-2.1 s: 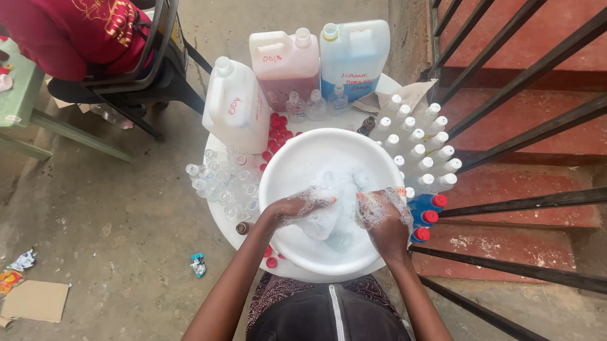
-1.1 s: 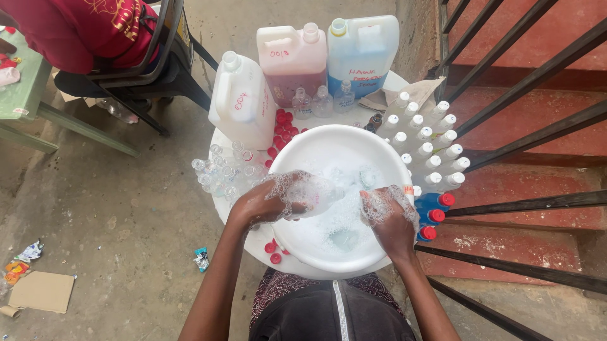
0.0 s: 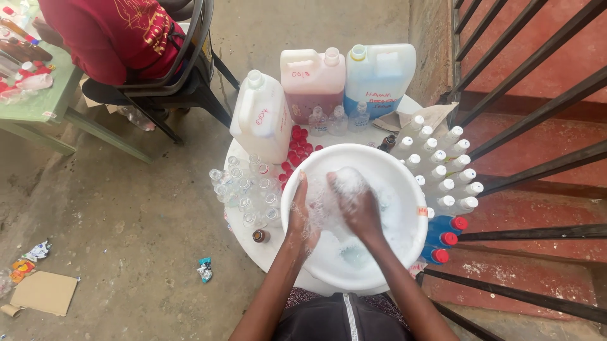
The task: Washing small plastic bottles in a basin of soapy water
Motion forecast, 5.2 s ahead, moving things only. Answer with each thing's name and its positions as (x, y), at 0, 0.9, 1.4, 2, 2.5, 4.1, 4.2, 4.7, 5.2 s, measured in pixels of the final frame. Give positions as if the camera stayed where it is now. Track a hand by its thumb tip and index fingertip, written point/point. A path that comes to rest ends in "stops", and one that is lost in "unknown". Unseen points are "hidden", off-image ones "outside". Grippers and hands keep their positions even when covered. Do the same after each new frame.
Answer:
clear empty plastic bottle: (321, 204) (327, 227) (320, 218) (324, 205) (318, 213) (332, 185) (350, 158) (370, 111) (373, 123)
soapy scrubbing cloth: (348, 182) (342, 188) (340, 191) (340, 221) (343, 218) (377, 192) (395, 166) hidden hidden
left hand: (301, 172)/(326, 172) (329, 202)/(331, 208) (301, 183)/(330, 190) (302, 185)/(333, 183) (303, 184)/(314, 182) (299, 207)/(302, 188) (295, 220)/(315, 195) (317, 205)/(307, 195) (316, 204)/(307, 192)
right hand: (329, 189)/(333, 182) (344, 214)/(342, 208) (317, 194)/(328, 186) (314, 210)/(321, 213) (318, 208)/(328, 207) (357, 193)/(360, 175) (372, 170)/(375, 148) (381, 101)/(375, 88) (382, 114)/(372, 102)

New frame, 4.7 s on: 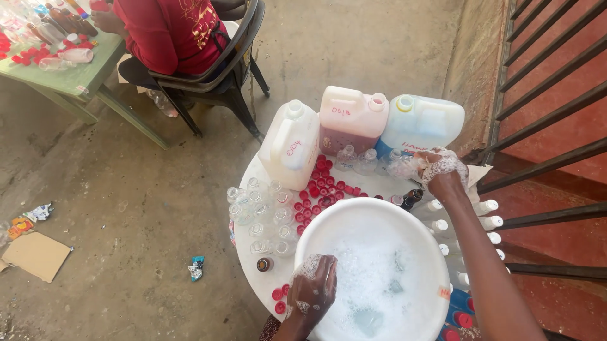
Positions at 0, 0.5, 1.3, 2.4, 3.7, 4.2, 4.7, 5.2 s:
plastic bottle of red liquid: hidden hidden hidden (226, 152) (203, 143) (198, 151) (187, 145) (273, 191)
red bottle cap: hidden hidden hidden (224, 147) (206, 145) (200, 154) (211, 168) (236, 198)
left hand: (334, 267)/(327, 258) (334, 267)/(328, 257) (333, 267)/(329, 256) (366, 290)/(365, 278) (195, 143)/(204, 156) (182, 128)/(186, 125) (176, 161)/(181, 163) (235, 194)/(238, 213)
right hand: (421, 168)/(418, 154) (416, 177)/(408, 161) (415, 156)/(419, 162) (395, 290)/(399, 282) (396, 292)/(401, 287) (393, 295)/(400, 289) (396, 282)/(400, 278) (395, 286)/(395, 288)

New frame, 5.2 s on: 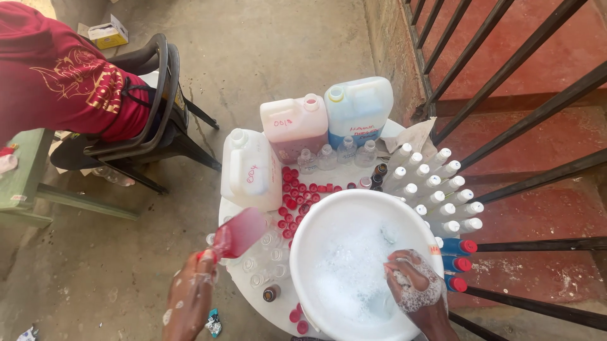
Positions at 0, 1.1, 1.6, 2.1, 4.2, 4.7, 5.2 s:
soapy scrubbing cloth: (403, 278) (402, 326) (449, 306) (441, 323) hidden hidden hidden
plastic bottle of red liquid: (239, 234) (374, 303) (358, 300) (334, 301) (417, 268) (398, 257) (400, 291)
red bottle cap: (205, 257) (369, 286) (362, 282) (335, 283) (460, 254) (436, 240) (437, 273)
small labelled bottle with white cap: hidden hidden (69, 301) (69, 301) (151, 221) (149, 236) (255, 310)
left hand: (206, 250)/(219, 265) (398, 313)/(385, 264) (377, 290)/(357, 285) (355, 295)/(341, 275) (148, 218)/(154, 209) (147, 229)/(151, 226) (271, 307)/(264, 300)
right hand: (390, 269)/(390, 271) (367, 317)/(365, 268) (438, 280)/(434, 279) (439, 334)/(443, 316) (412, 267)/(399, 256) (387, 254)/(402, 239) (387, 278)/(387, 269)

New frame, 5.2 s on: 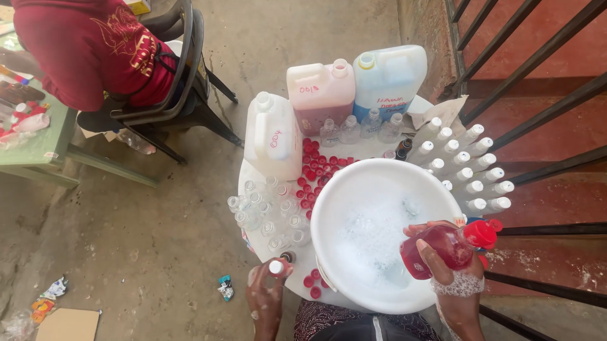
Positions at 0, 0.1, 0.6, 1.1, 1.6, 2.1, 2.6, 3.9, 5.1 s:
plastic bottle of red liquid: (436, 251) (443, 258) (463, 277) (463, 277) (443, 260) (403, 251) (405, 258) (404, 269) (401, 262)
red bottle cap: (480, 234) (488, 241) (506, 260) (504, 260) (475, 238) (435, 239) (432, 247) (432, 263) (428, 250)
small labelled bottle with white cap: (277, 270) (294, 278) hidden hidden hidden (321, 275) stops
left hand: (291, 270)/(284, 263) (304, 276)/(299, 268) (313, 262)/(312, 255) (315, 264)/(308, 249) (382, 283)/(367, 225) (400, 245)/(379, 232) (400, 260)/(386, 235) (402, 291)/(403, 257) (402, 284)/(399, 255)
right hand: (418, 242)/(418, 234) (424, 251)/(427, 239) (443, 270)/(442, 257) (443, 269)/(442, 258) (426, 253)/(417, 232) (426, 237)/(452, 259) (421, 235)/(448, 255) (440, 247)/(474, 261) (411, 262)/(442, 257)

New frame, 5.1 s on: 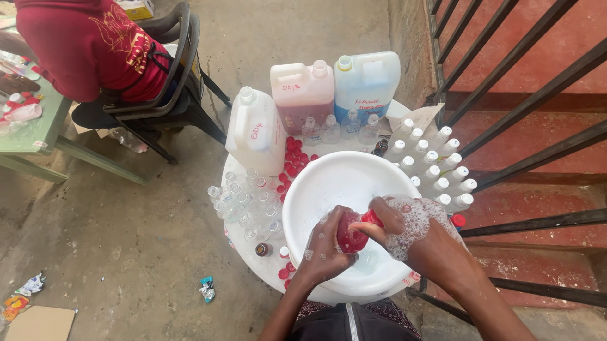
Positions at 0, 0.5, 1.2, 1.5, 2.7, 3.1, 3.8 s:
plastic bottle of red liquid: (351, 232) (347, 234) (344, 235) (342, 234) (337, 228) (337, 227) (329, 220)
red bottle cap: (373, 219) (364, 223) (366, 221) (363, 220) (354, 213) (355, 216) (371, 195)
left hand: (353, 254)/(351, 227) (352, 255)/(349, 226) (346, 253)/(342, 228) (347, 254)/(342, 225) (339, 248)/(336, 219) (338, 249)/(339, 218) (333, 241)/(330, 212)
right hand: (356, 228)/(386, 226) (375, 238)/(357, 224) (354, 231)/(377, 228) (364, 233)/(369, 231) (363, 221)/(356, 208) (372, 231)/(345, 206) (363, 211)/(364, 194)

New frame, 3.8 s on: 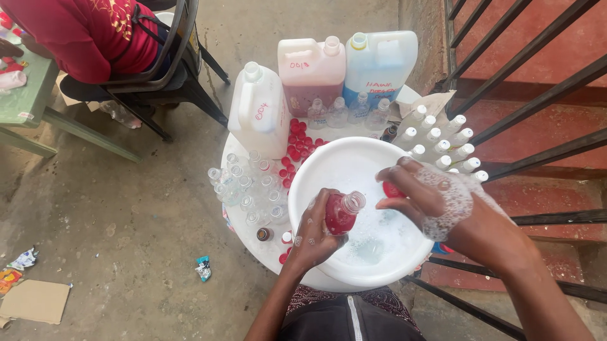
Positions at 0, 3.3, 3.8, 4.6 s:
plastic bottle of red liquid: (340, 212) (308, 52) (306, 47) (301, 44)
red bottle cap: (393, 189) (388, 271) (390, 267) (395, 259)
left hand: (343, 234)/(342, 203) (301, 75)/(293, 49) (296, 69)/(292, 41) (289, 66)/(286, 31)
right hand: (385, 207)/(384, 188) (389, 279)/(378, 260) (376, 278)/(385, 252) (379, 258)/(390, 245)

